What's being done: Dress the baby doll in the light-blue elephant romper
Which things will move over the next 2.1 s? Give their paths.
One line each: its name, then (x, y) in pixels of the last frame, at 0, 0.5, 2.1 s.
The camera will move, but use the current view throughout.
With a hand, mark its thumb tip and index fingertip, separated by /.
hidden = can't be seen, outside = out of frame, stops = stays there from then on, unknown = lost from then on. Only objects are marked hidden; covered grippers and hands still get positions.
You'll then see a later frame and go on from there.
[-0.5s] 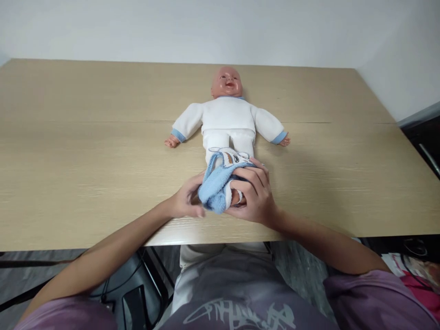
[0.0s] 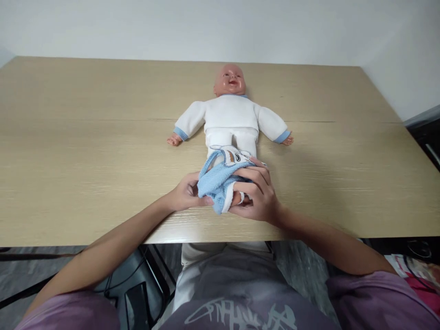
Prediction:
light-blue elephant romper: (223, 178) (220, 167) (223, 172)
left hand: (217, 204)/(213, 195) (209, 173)/(214, 154) (194, 155)/(200, 157)
right hand: (225, 199)/(231, 191) (230, 198)/(231, 183) (250, 155)/(243, 157)

